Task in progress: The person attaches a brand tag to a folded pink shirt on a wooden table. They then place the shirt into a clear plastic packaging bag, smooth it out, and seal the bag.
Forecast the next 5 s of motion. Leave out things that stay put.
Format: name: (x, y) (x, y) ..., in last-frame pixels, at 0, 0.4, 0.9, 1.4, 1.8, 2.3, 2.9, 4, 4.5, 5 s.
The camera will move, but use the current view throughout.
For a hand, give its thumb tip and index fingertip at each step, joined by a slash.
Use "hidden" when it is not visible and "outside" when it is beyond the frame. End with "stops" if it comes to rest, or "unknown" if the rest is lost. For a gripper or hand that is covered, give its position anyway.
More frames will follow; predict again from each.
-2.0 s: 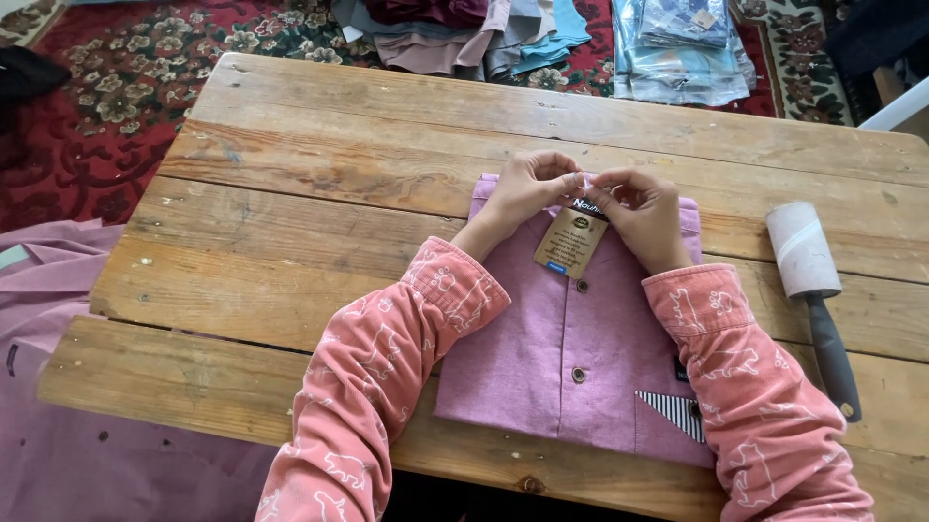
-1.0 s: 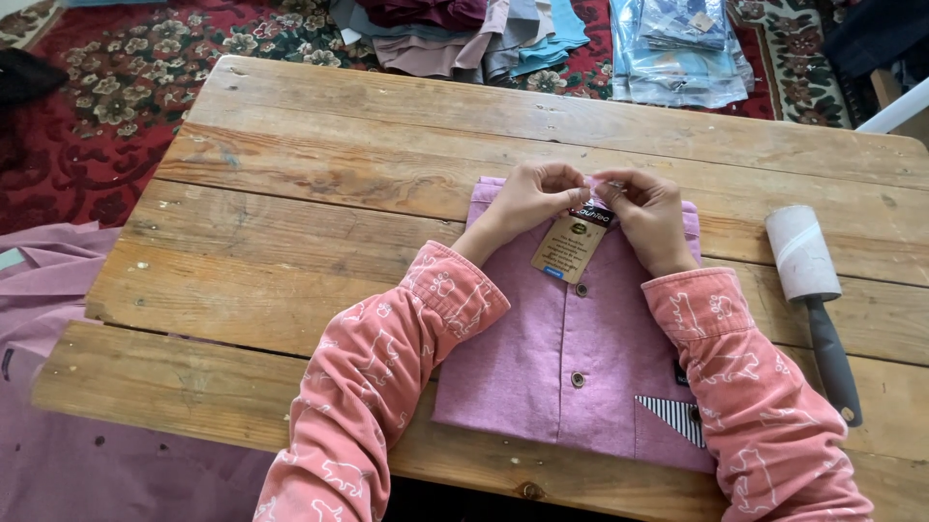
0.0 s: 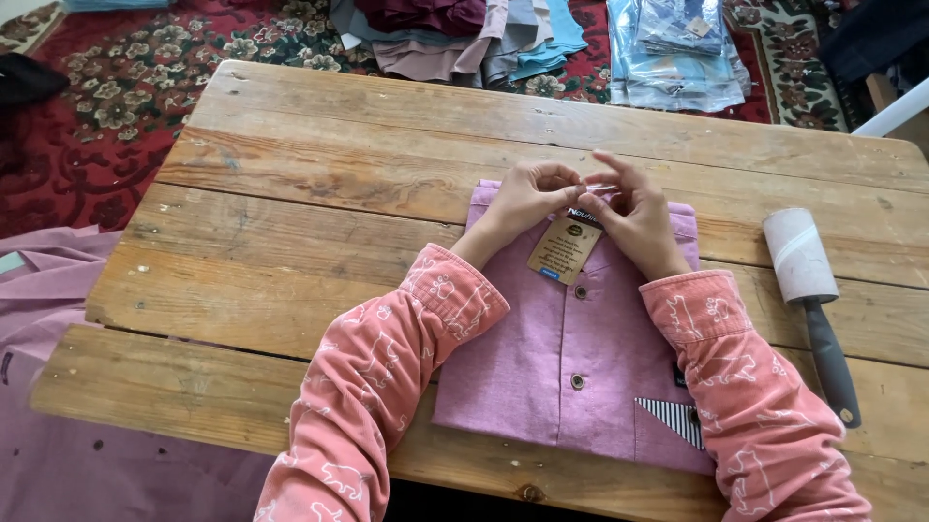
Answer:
right hand: (580, 199)/(594, 151) (592, 182)/(593, 174) (587, 189)/(588, 184) (586, 193)/(586, 192) (580, 199)/(581, 197) (599, 187)/(595, 176) (584, 198)/(584, 187) (605, 182)/(609, 166) (614, 179)/(614, 162) (609, 198)/(591, 188)

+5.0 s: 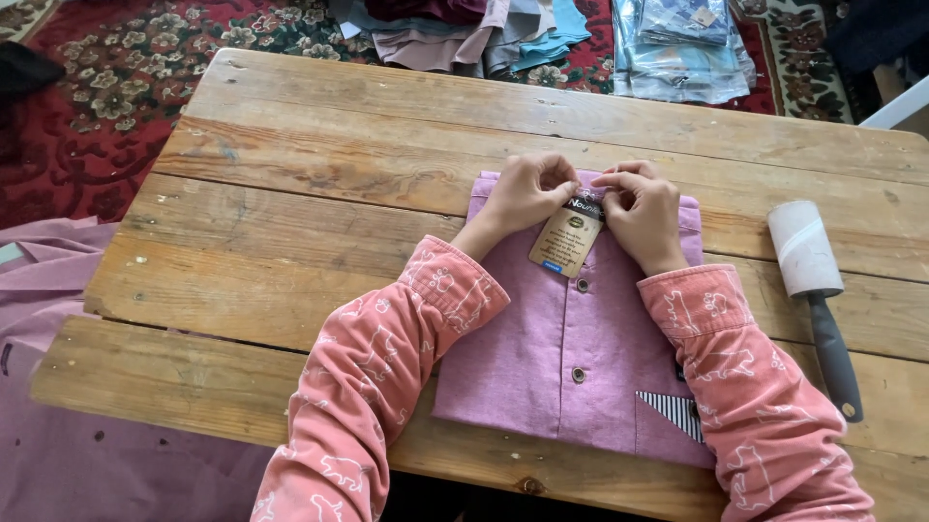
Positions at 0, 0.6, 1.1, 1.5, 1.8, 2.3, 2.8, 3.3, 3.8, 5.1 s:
brown cardboard brand tag: (568, 238) (568, 236) (587, 241) (587, 244) (576, 241) stops
clear plastic bag with black logo: hidden hidden hidden hidden hidden hidden hidden outside (807, 460) (411, 240)
left hand: (577, 186)/(578, 182) (560, 193)/(565, 190) (556, 216)/(560, 212) (606, 234)/(623, 198) (561, 287)/(570, 214) (454, 379)/(450, 297) outside/(750, 511) outside (531, 406)/(524, 357) (470, 357)/(515, 289)
right hand: (612, 192)/(594, 182) (618, 188)/(602, 179) (615, 183)/(602, 172) (627, 198)/(618, 194) (681, 264)/(661, 254) outside outside outside outside (553, 307)/(558, 237)

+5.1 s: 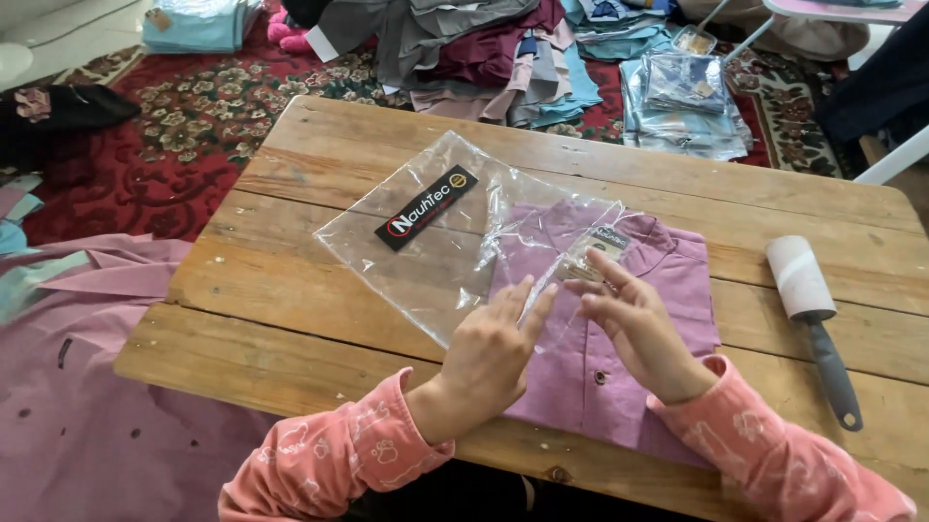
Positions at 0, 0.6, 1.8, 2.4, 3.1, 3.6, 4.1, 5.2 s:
folded pink shirt: (607, 331) (607, 331) (562, 376) (569, 390) (530, 358) (582, 361) (600, 391) (613, 351)
clear plastic bag with black logo: (464, 244) (474, 232) (435, 205) (428, 206) (432, 201) (441, 209) (434, 210) (430, 201)
left hand: (509, 349)/(554, 286) (470, 338)/(522, 325) (386, 296)/(388, 280) (391, 299)/(390, 274) (380, 306)/(394, 261) (414, 283)/(425, 255) (415, 293)/(431, 257) (446, 296)/(475, 240)
right hand: (585, 305)/(588, 249) (530, 285)/(561, 213) (588, 483)/(570, 447) (591, 482)/(571, 473) (497, 342)/(499, 333) (557, 323)/(560, 328) (606, 421)/(617, 409) (623, 347)/(625, 335)

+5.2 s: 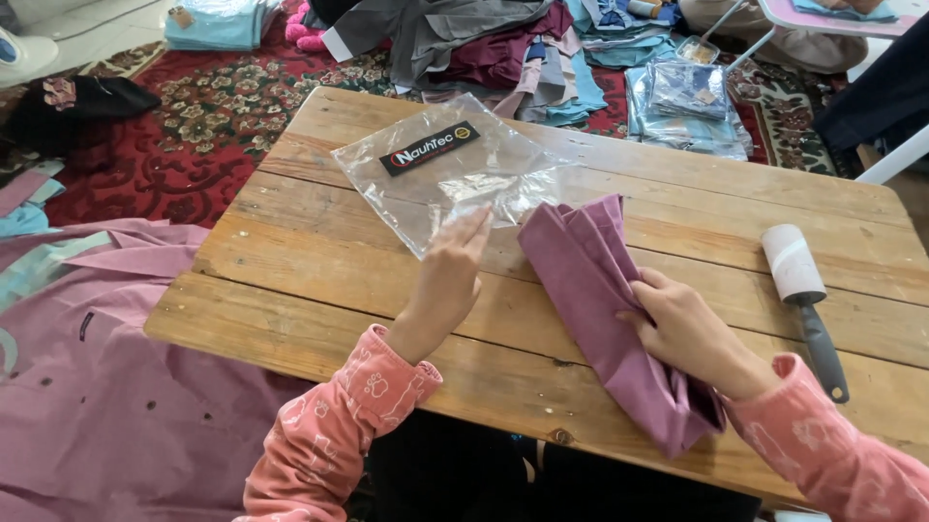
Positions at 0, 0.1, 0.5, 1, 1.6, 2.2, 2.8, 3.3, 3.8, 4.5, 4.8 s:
folded pink shirt: (617, 322) (607, 336) (590, 380) (617, 416) (574, 299) (593, 260) (569, 284) (555, 297) (553, 289) (554, 288) (543, 293)
clear plastic bag with black logo: (450, 177) (457, 182) (464, 244) (498, 270) (541, 262) (610, 247) (573, 279) (552, 287) (551, 277) (557, 278) (548, 285)
left hand: (462, 268)/(491, 214) (467, 280)/(502, 223) (533, 359)/(555, 255) (576, 422)/(646, 337) (667, 398)/(732, 330) (745, 459)/(800, 387) (693, 450)/(736, 397) (652, 451)/(683, 407) (607, 426)/(648, 390) (611, 418)/(657, 414) (625, 434)/(667, 434)
right hand: (626, 318)/(629, 307) (616, 340)/(621, 329) (618, 403)/(582, 362) (629, 406)/(602, 393) (653, 329)/(622, 308) (637, 299)/(616, 269) (579, 344)/(548, 322) (547, 318)/(539, 251) (547, 288)/(567, 247) (518, 303)/(540, 238) (512, 292)/(549, 219)

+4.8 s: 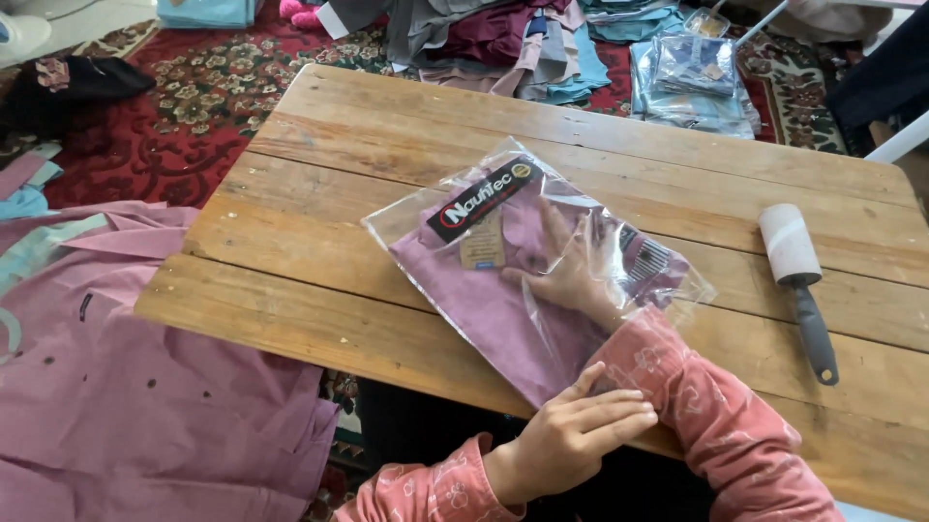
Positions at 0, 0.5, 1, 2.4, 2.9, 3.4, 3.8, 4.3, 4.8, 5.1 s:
folded pink shirt: (534, 273) (563, 270) (558, 260) (540, 252) (524, 234) (525, 232) (537, 224) (634, 212) (658, 190) (558, 316)
clear plastic bag with black logo: (534, 264) (566, 266) (562, 257) (543, 253) (525, 239) (531, 244) (546, 234) (657, 198) (658, 182) (558, 313)
left hand: (609, 414)/(650, 414) (664, 383)/(683, 350) (651, 362)/(675, 332) (606, 371)/(633, 343) (581, 374)/(615, 336) (479, 362)/(504, 341) (523, 346)/(537, 342) (587, 96)/(610, 94) outside/(403, 4) (470, 165)/(480, 169)
right hand: (502, 272)/(541, 198) (538, 332)/(561, 260) (572, 331)/(565, 273) (585, 301)/(560, 269) (528, 310)/(514, 261) (674, 369)/(669, 310) (726, 308)/(717, 291) (762, 269)/(783, 234) (913, 10)/(925, 12) (655, 202)/(658, 194)

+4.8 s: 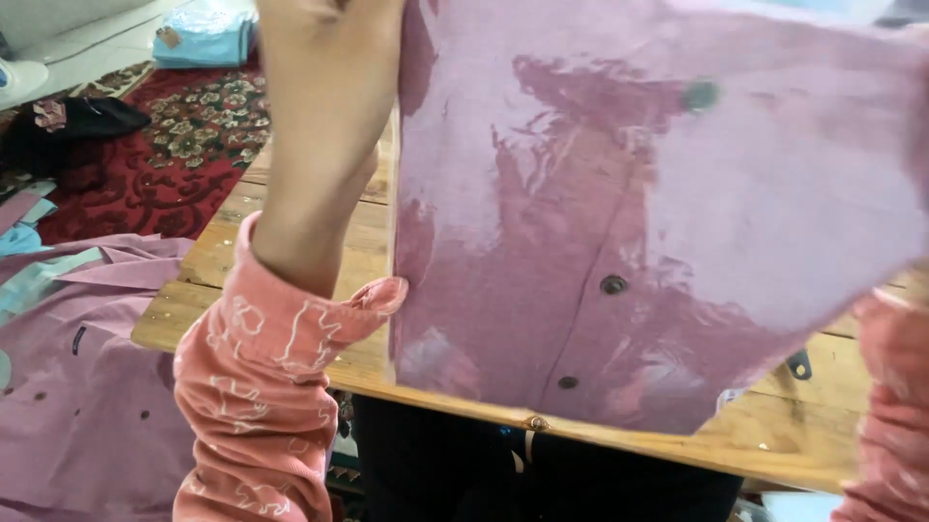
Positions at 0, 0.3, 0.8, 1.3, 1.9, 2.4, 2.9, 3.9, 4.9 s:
folded pink shirt: (624, 203) (548, 328) (547, 331) (543, 334) (543, 335) (554, 347) (553, 342) (571, 296) (585, 327)
clear plastic bag with black logo: (624, 196) (548, 325) (547, 331) (541, 333) (540, 334) (552, 344) (552, 339) (571, 293) (586, 324)
left hand: outside/(392, 50) (458, 187)/(467, 191) (471, 205)/(475, 198) (469, 220)/(471, 225) (468, 241)/(488, 233) (486, 243)/(476, 253) (478, 219)/(481, 213) (542, 321)/(558, 263) (493, 324)/(479, 279)
right hand: (824, 45)/(836, 46) (633, 215)/(636, 208) (637, 244)/(632, 233) (640, 267)/(626, 259) (607, 270)/(610, 259) (628, 286)/(631, 283) (665, 263)/(658, 219) (595, 314)/(600, 260) (687, 379)/(709, 341)

